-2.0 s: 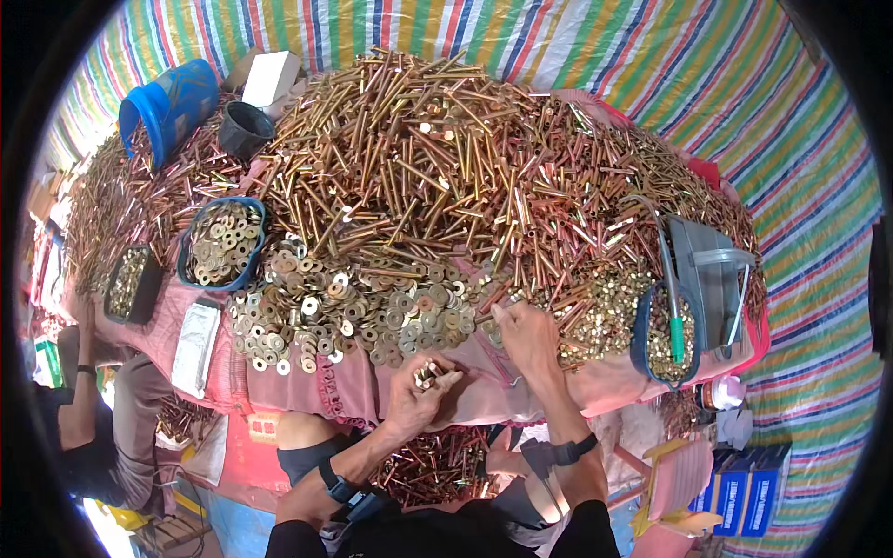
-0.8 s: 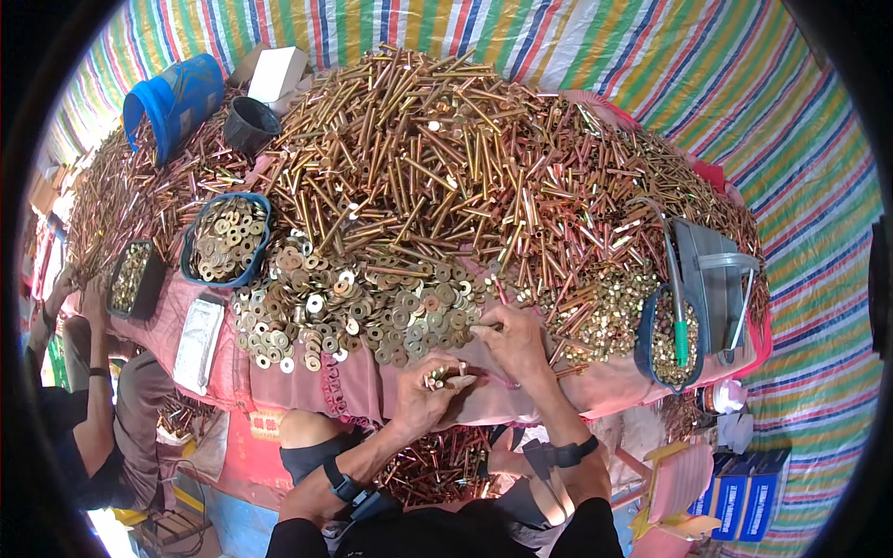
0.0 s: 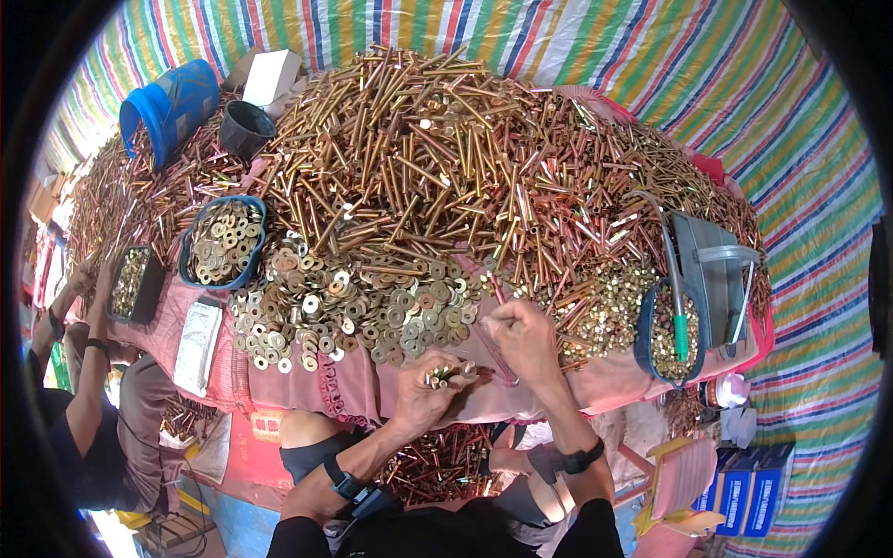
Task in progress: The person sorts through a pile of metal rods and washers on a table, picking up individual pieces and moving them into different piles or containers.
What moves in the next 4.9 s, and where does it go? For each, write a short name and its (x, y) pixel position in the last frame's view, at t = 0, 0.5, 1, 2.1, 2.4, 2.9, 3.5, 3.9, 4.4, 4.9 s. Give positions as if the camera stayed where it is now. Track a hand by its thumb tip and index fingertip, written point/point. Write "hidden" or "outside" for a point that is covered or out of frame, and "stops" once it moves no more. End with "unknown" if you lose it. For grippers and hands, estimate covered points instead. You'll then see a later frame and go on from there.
copper-colored metal sleeve: (498, 292) (505, 302) (482, 358) hidden hidden hidden hidden hidden hidden hidden
right hand: (485, 323)/(497, 317) (498, 310)/(508, 281) (471, 359)/(475, 324) (466, 298)/(472, 295) (481, 314)/(482, 303) (474, 369)/(468, 352) (466, 377)/(472, 358) (462, 380)/(479, 363) (473, 370)/(488, 361) (513, 318)/(510, 304)

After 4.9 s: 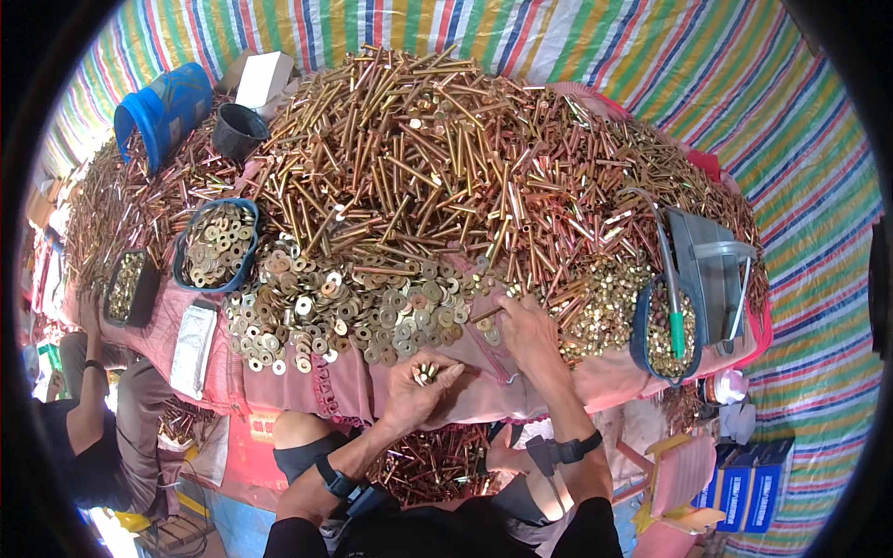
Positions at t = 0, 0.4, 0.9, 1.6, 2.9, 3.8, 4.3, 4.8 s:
copper-colored metal sleeve: (488, 312) (486, 302) (470, 347) hidden hidden hidden hidden hidden
right hand: (507, 317)/(503, 303) (509, 309)/(506, 297) (474, 351)/(473, 339) (485, 329)/(492, 317) (543, 354)/(541, 343) (458, 367)/(458, 333) (520, 305)/(517, 293) (513, 310)/(510, 300)

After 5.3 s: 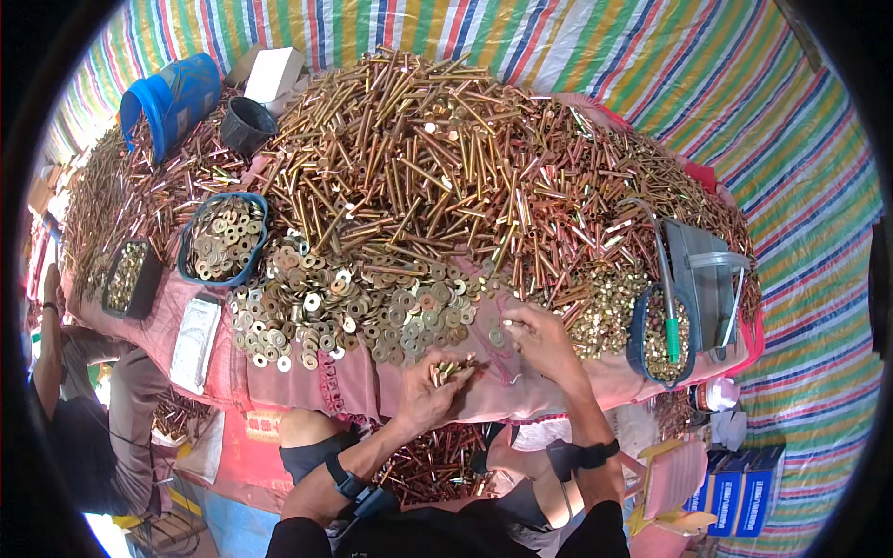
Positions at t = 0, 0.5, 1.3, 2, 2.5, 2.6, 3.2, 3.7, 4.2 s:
flat metal washer: hidden hidden (496, 336) (496, 336) (496, 336) (496, 336) (502, 334) (470, 357) (473, 363)
left hand: (462, 374)/(466, 358) (463, 375)/(470, 362) (463, 378)/(466, 366) (466, 379)/(465, 371) (460, 353)/(458, 351) (457, 358)/(457, 354) (459, 367)/(453, 357) stops
right hand: (507, 330)/(503, 317) (484, 360)/(476, 343) (468, 375)/(484, 358) (467, 377)/(487, 363) (487, 368)/(493, 369) (496, 350)/(501, 347) (497, 332)/(499, 331) (469, 354)/(468, 348) (545, 337)/(546, 329)

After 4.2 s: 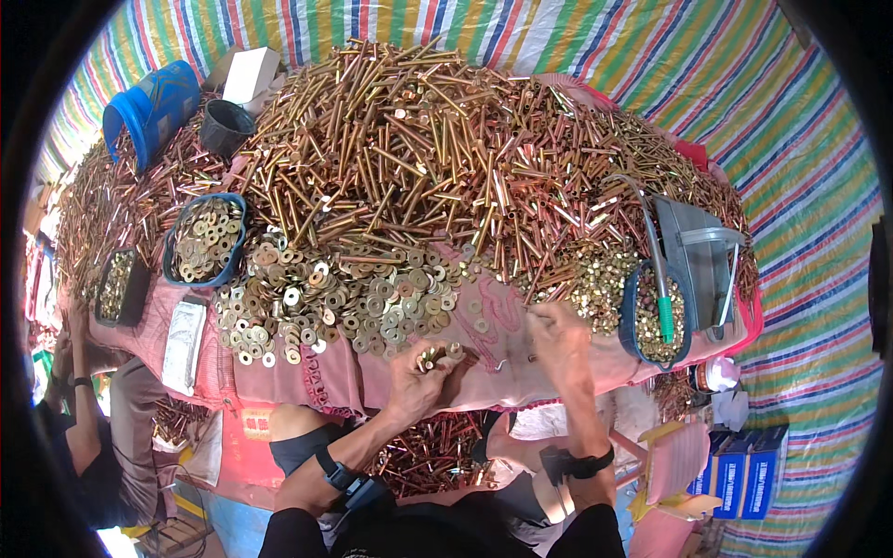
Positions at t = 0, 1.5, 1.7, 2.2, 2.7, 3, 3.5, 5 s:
flat metal washer: (481, 325) (481, 325) (481, 325) (481, 325) (481, 325) (475, 339) (464, 351) hidden
right hand: (530, 321)/(532, 313) (471, 341)/(488, 301) (461, 351)/(463, 326) (536, 344)/(545, 340) (502, 337)/(495, 325) (494, 337)/(479, 323) (463, 353)/(463, 336) (450, 361)/(466, 345)

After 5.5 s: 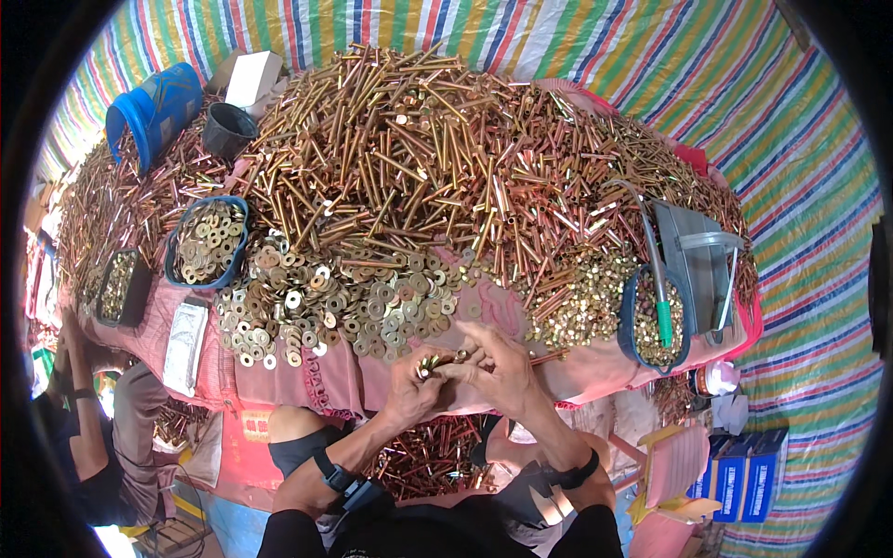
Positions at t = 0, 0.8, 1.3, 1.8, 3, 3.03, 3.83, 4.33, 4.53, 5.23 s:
bunch of brass bolts: (430, 367) (428, 367) (407, 351) (425, 361) (425, 361) (425, 362) (431, 365) (431, 364) (433, 372) (423, 365)
copper-colored metal sleeve: (546, 357) (546, 357) (546, 357) (546, 357) (545, 358) (545, 360) (529, 348) (480, 348) (472, 357) hidden
assembled anchor bolt: (458, 357) (467, 358) (475, 419) hidden hidden hidden hidden hidden hidden hidden
left hand: (448, 368)/(451, 360) (445, 370)/(450, 360) (434, 346)/(433, 346) (452, 360)/(445, 357) (451, 362)/(446, 356) (451, 362)/(446, 356) (454, 366)/(453, 357) (453, 367)/(453, 359) (456, 373)/(458, 360) (451, 364)/(447, 353)
right hand: (447, 369)/(467, 355) (453, 366)/(463, 346) (479, 372)/(476, 368) (483, 331)/(489, 322) (548, 362)/(548, 349) (548, 365)/(546, 352) (520, 346)/(525, 341) (465, 340)/(482, 342) (471, 332)/(488, 339) (520, 356)/(545, 329)

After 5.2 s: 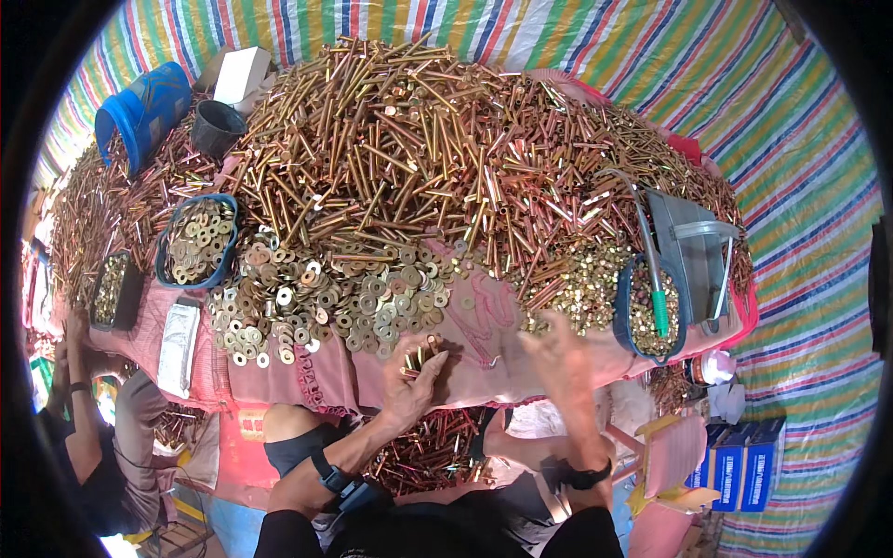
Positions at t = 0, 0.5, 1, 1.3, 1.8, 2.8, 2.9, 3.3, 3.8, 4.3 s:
right hand: (515, 348)/(540, 321) (539, 361)/(569, 336) (528, 345)/(566, 327) (523, 332)/(567, 318) (514, 315)/(546, 303) (563, 337)/(578, 329) (560, 336)/(574, 327) (536, 300)/(541, 287) (513, 307)/(513, 287) (529, 291)/(535, 278)

